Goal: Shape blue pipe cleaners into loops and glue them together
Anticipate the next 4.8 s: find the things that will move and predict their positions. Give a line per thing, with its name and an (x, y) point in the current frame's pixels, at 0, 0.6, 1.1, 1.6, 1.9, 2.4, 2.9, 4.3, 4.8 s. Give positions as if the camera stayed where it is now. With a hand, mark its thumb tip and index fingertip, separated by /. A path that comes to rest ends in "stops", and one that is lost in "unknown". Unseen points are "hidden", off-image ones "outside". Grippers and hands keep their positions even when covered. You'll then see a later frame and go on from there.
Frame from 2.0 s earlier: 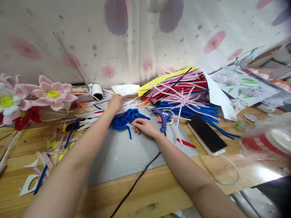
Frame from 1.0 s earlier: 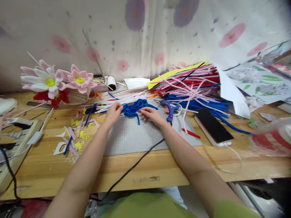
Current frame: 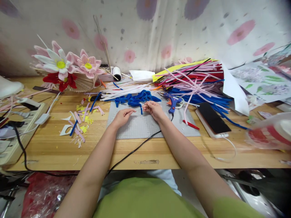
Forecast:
thin white stick: (138, 109) (137, 110) (138, 109) (138, 109) (138, 109) (139, 109) (142, 110) (147, 106) (147, 105)
left hand: (133, 112)/(136, 112) (131, 116)/(131, 119) (137, 109)/(138, 113) (137, 111)/(136, 114) (136, 108)/(137, 112) (138, 110)/(140, 113) (141, 111)/(140, 116) (144, 113)/(143, 113) (144, 109)/(142, 114)
right hand: (146, 101)/(145, 104) (145, 101)/(145, 104) (140, 104)/(141, 107) (140, 105)/(141, 108) (142, 102)/(141, 106) (145, 101)/(144, 104) (146, 100)/(147, 103) (152, 97)/(154, 99) (154, 94)/(158, 97)

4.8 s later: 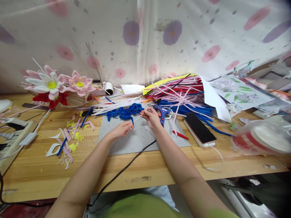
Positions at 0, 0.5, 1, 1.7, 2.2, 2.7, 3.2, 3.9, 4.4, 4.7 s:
thin white stick: (137, 119) (111, 112) (109, 111) (111, 113) (113, 114) (119, 115) (122, 114) (125, 115) (134, 110) (126, 116)
thin metal wire: hidden hidden hidden hidden (141, 98) (124, 115) (128, 111) (129, 112) hidden hidden
left hand: (134, 124)/(133, 128) (114, 115)/(115, 115) (111, 115)/(110, 111) (112, 115)/(111, 112) (114, 116)/(114, 114) (122, 119)/(123, 117) (124, 120)/(125, 117) (125, 120)/(125, 116) (124, 101)/(123, 94) (125, 111)/(127, 111)
right hand: (144, 109)/(147, 110) (141, 97)/(140, 99) (141, 98)/(140, 98) (140, 92)/(139, 93) (137, 101)/(141, 98) (122, 125)/(125, 125) (125, 119)/(127, 120) (126, 117)/(128, 119) (132, 115)/(133, 117) (127, 121)/(128, 123)

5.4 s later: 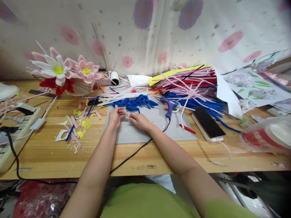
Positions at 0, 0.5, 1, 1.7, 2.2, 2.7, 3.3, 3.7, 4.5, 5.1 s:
blue pipe cleaner loop with bent stem: (134, 109) (134, 109) (134, 109) (134, 109) (134, 109) (134, 109) (141, 102) (135, 106) (135, 116) (135, 116)
blue pipe cleaner loop with curved stem: hidden hidden hidden hidden hidden hidden hidden hidden (117, 105) (106, 113)
thin white stick: (126, 116) (126, 118) (123, 117) (125, 113) (121, 117) (110, 125) (129, 123) (127, 127) (125, 132) (125, 132)
left hand: (117, 103)/(123, 108) (118, 103)/(122, 109) (109, 103)/(115, 106) (127, 109)/(125, 108) (111, 105)/(112, 106) (99, 106)/(101, 105) (134, 113)/(135, 109) (133, 108)/(131, 107) (117, 102)/(115, 103) (111, 109)/(109, 103)
right hand: (129, 119)/(130, 121) (128, 121)/(131, 123) (129, 121)/(132, 123) (131, 117)/(133, 120) (126, 120)/(129, 123) (138, 112)/(139, 115) (141, 105)/(142, 105) (139, 110)/(138, 105) (147, 112)/(141, 105) (146, 110)/(143, 106)

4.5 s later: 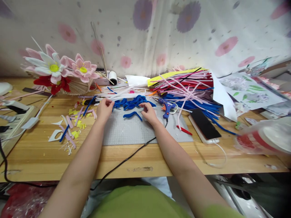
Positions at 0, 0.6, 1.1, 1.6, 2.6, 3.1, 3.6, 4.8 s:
blue hot glue gun: (167, 107) (167, 107) (167, 107) (166, 104) (151, 110) (145, 113) (143, 115) (141, 115)
blue pipe cleaner loop with curved stem: (114, 105) (103, 114) (95, 122) stops
blue pipe cleaner petal loop: hidden hidden (108, 103) (114, 111) (119, 113) stops
left hand: (114, 102)/(112, 103) (108, 109)/(106, 104) (115, 103)/(111, 103) (118, 110)/(115, 109) (123, 115)/(120, 112) stops
right hand: (144, 113)/(139, 106) (144, 111)/(140, 106) (144, 109)/(141, 106) (163, 110)/(170, 107) (147, 117)/(149, 110) (142, 118)/(142, 120) (140, 117)/(143, 121) (139, 118)/(144, 123)

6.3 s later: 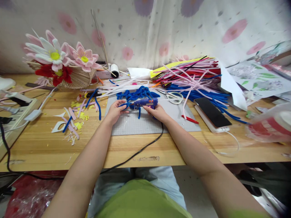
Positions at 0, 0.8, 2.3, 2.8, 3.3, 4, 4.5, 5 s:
blue hot glue gun: (145, 103) (146, 102) (169, 94) (170, 94) (171, 97) stops
blue pipe cleaner loop with bent stem: (139, 111) (139, 111) (139, 111) (139, 111) (139, 111) (140, 103) (153, 104) (153, 104)
blue pipe cleaner petal loop: (123, 105) (122, 105) (121, 103) (118, 102) (116, 102) stops
thin white stick: (125, 125) (125, 125) (125, 125) (125, 125) (125, 125) (125, 125) (125, 125) (136, 109)
left hand: (127, 106)/(125, 102) (127, 105)/(125, 102) (124, 103)/(121, 100) (121, 102)/(118, 99) stops
right hand: (143, 106)/(148, 112) (144, 106)/(149, 112) (164, 95)/(165, 101) (165, 97)/(170, 100) (169, 106)/(179, 103) (143, 105)/(142, 103) (128, 111)/(133, 105) (141, 106)/(138, 106)

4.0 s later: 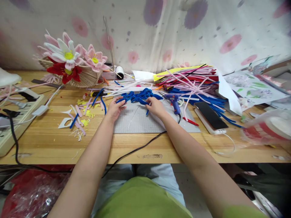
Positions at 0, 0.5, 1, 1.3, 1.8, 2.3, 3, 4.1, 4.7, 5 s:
blue pipe cleaner loop with bent stem: (145, 104) (159, 104) stops
blue pipe cleaner petal loop: (121, 101) (121, 101) (121, 101) (129, 106) (130, 107) (130, 107) (130, 104) (129, 102) stops
thin white stick: (130, 123) (130, 123) (142, 108) (145, 105) (141, 108) (141, 109) (142, 107) (139, 106) stops
left hand: (126, 101)/(123, 97) (126, 101)/(123, 97) (126, 101)/(124, 98) (130, 107)/(130, 104) (131, 108)/(131, 105) (131, 108)/(131, 105) (133, 109)/(132, 103) (137, 103)/(129, 101) (138, 104)/(129, 101) (137, 104)/(126, 100)
right hand: (147, 105)/(146, 103) (132, 111)/(137, 106) (145, 107)/(142, 107) (145, 105)/(146, 107) (141, 108)/(142, 110) (140, 109)/(142, 111) (141, 107)/(142, 110) (140, 108)/(141, 111) stops

